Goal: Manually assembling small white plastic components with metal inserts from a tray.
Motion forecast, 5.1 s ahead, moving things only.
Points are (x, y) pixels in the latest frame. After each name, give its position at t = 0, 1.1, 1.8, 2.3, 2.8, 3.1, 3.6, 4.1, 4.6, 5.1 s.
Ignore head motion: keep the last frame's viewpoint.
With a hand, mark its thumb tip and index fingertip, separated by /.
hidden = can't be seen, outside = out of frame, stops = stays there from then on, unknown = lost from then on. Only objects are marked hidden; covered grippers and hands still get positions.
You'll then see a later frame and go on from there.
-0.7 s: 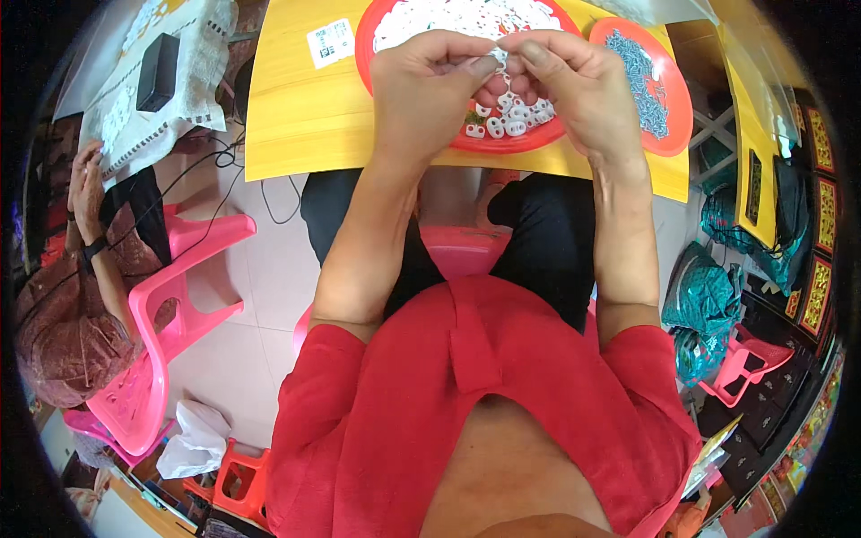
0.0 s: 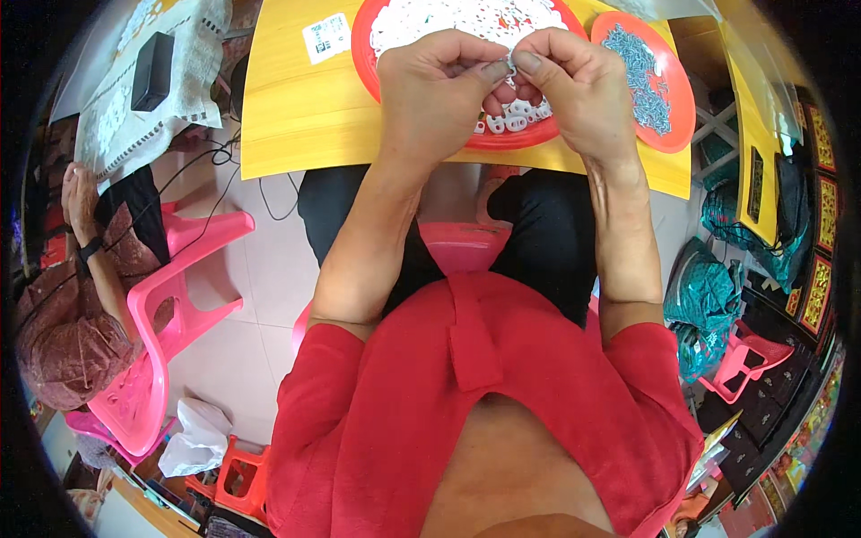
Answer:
small white plastic part with metal insert: (510, 63) hidden hidden hidden hidden hidden hidden (502, 57) (524, 68) (525, 73)
left hand: (505, 61)/(509, 56) (447, 27)/(448, 11) (452, 4)/outside (427, 80)/(432, 74) (418, 85)/(424, 75) (440, 68)/(457, 61) (439, 90)/(458, 80) (497, 57)/(499, 44) (515, 70)/(523, 55) (523, 75)/(529, 60)
right hand: (521, 54)/(511, 60) (524, 55)/(523, 54) (567, 24)/(560, 34) (588, 40)/(581, 46) (554, 49)/(550, 59) (549, 50)/(544, 58) (551, 52)/(545, 58) (528, 55)/(511, 54) (560, 69)/(544, 66) (556, 72)/(539, 66)

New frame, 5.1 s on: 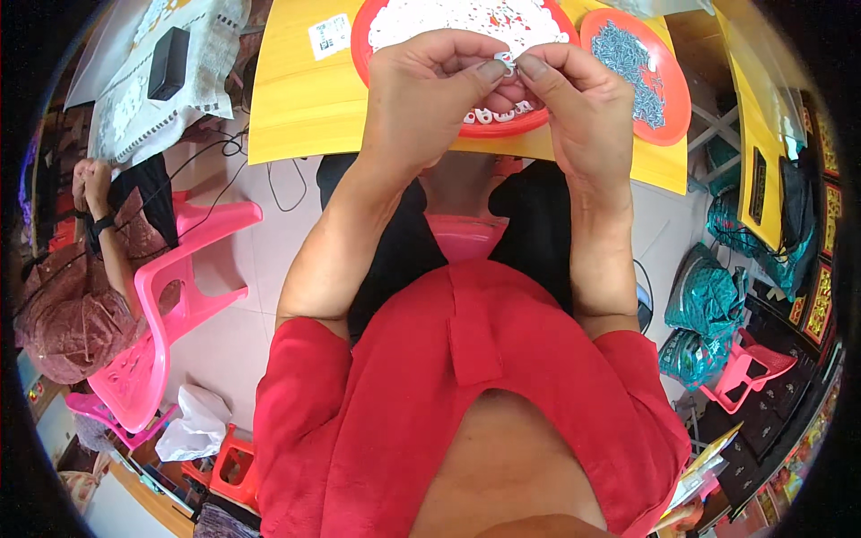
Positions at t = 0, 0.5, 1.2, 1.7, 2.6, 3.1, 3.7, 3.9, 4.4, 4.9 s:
small white plastic part with metal insert: (506, 63) (496, 55) (442, 36) (408, 28) (494, 56) (498, 57) (502, 61) (506, 60) (513, 83) (522, 59)
small white plastic housing: hidden hidden hidden hidden (512, 55) (537, 49) (517, 54) (518, 54) (520, 82) (524, 67)
left hand: (503, 66)/(510, 52) (494, 57)/(502, 48) (439, 35)/(446, 25) (414, 19)/(420, 9) (490, 63)/(498, 53) (498, 64)/(503, 53) (508, 67)/(514, 57) (510, 70)/(512, 54) (523, 94)/(531, 67) (516, 89)/(521, 40)
right hand: (534, 62)/(519, 56) (516, 54)/(506, 54) (557, 60)/(546, 55) (491, 107)/(495, 95) (535, 54)/(530, 46) (558, 54)/(545, 34) (536, 61)/(529, 48) (536, 61)/(528, 50) (536, 84)/(529, 76) (543, 65)/(532, 59)

